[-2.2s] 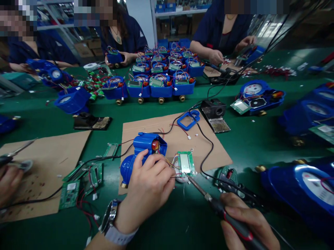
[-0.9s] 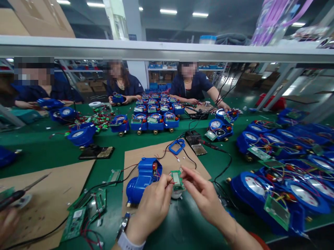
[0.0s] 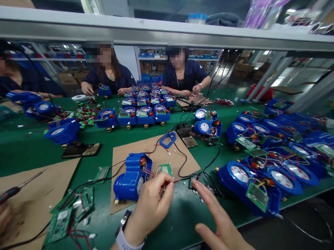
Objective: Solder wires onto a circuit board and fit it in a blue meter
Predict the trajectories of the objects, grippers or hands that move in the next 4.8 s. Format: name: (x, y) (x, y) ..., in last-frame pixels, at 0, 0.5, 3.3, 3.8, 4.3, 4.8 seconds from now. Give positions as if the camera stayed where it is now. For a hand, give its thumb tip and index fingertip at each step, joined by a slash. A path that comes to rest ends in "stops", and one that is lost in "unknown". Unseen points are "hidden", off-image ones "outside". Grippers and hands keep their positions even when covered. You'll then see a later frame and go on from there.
green and black wire stripper: (201, 185) (201, 185) hidden hidden (204, 202) (202, 205)
left hand: (171, 182)/(173, 188) (173, 184)/(174, 189) (167, 185)/(170, 190) (167, 187)/(170, 191) (167, 187)/(170, 189) (164, 185)/(164, 192)
right hand: (199, 220)/(197, 187) (185, 219)/(184, 183) unknown

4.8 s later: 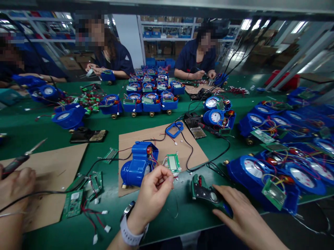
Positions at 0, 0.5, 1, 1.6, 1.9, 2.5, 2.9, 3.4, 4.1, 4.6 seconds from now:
black and red soldering iron: hidden hidden hidden hidden hidden (221, 190) (211, 193) (204, 198) (203, 198) (202, 198)
left hand: (173, 176)/(172, 182) (175, 182)/(174, 189) (170, 173)/(170, 180) (162, 172)/(163, 174) (166, 170)/(166, 172) (164, 169)/(166, 170) stops
right hand: (216, 206)/(212, 187) (175, 184)/(177, 187) (176, 180)/(176, 185) (208, 126)/(204, 129) (218, 130)/(209, 130) (213, 190)/(216, 185) (203, 195)/(203, 184) (198, 198)/(196, 185) (198, 198)/(194, 185) (197, 197)/(192, 184)

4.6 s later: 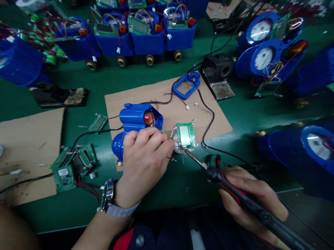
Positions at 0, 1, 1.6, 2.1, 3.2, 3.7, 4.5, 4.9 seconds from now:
black and red soldering iron: (241, 198) (236, 198) (235, 197) (239, 199) (189, 153) (211, 165) (257, 192) (253, 194)
left hand: (171, 145)/(173, 145) (170, 144)/(172, 145) (171, 144)/(173, 145) (171, 145)/(173, 145) (171, 149)/(173, 146) (176, 154)/(176, 153) (176, 149)/(177, 150) (173, 147)/(176, 148)
right hand: (224, 186)/(229, 180) (220, 186)/(223, 180) (218, 185)/(218, 178) (225, 190)/(227, 181) (177, 159)/(171, 153) unknown

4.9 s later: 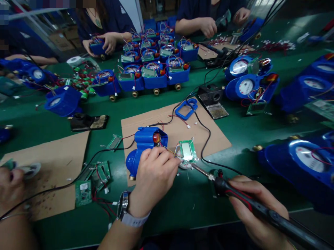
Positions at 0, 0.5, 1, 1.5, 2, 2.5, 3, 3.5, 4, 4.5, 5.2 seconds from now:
black and red soldering iron: (248, 203) (246, 202) (244, 204) (244, 204) (241, 209) (239, 210) (240, 210) (239, 210) (240, 210) (251, 199) (298, 144)
right hand: (229, 193)/(229, 187) (224, 192)/(224, 186) (224, 192)/(223, 186) (224, 192)/(224, 186) (223, 198)/(221, 189) (220, 199)/(217, 191) (221, 199)/(220, 189) (221, 199)/(219, 189) (222, 201)/(220, 190) (237, 195)/(244, 186) (282, 119)/(273, 118)

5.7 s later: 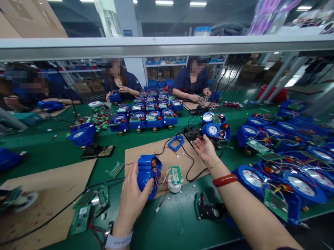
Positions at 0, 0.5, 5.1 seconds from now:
green and black wire stripper: (209, 209) (209, 209) (155, 211)
blue water meter with open housing: (148, 175) (141, 176) (211, 224)
green circuit board with LCD: (175, 175) (163, 172) (221, 197)
left hand: (149, 178)/(137, 162) (133, 170)/(127, 162) (153, 218)/(157, 201)
right hand: (205, 135)/(199, 137) (208, 230)/(198, 188) (227, 223)/(212, 210)

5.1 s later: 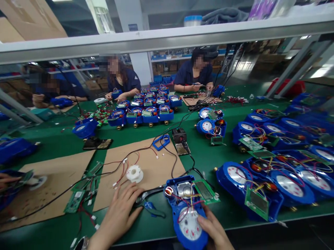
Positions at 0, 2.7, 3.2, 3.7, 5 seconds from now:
green and black wire stripper: (144, 199) hidden hidden hidden (128, 195)
blue water meter with open housing: (187, 214) hidden hidden hidden (171, 196)
green circuit board with LCD: (205, 191) hidden hidden hidden (189, 180)
blue water meter with white dial: (211, 128) (213, 142) (217, 142) (213, 140) (206, 138)
right hand: (199, 213)/(192, 201) (208, 131)/(209, 133) (215, 135)/(216, 135) (212, 135)/(213, 131) (224, 128)/(214, 124)

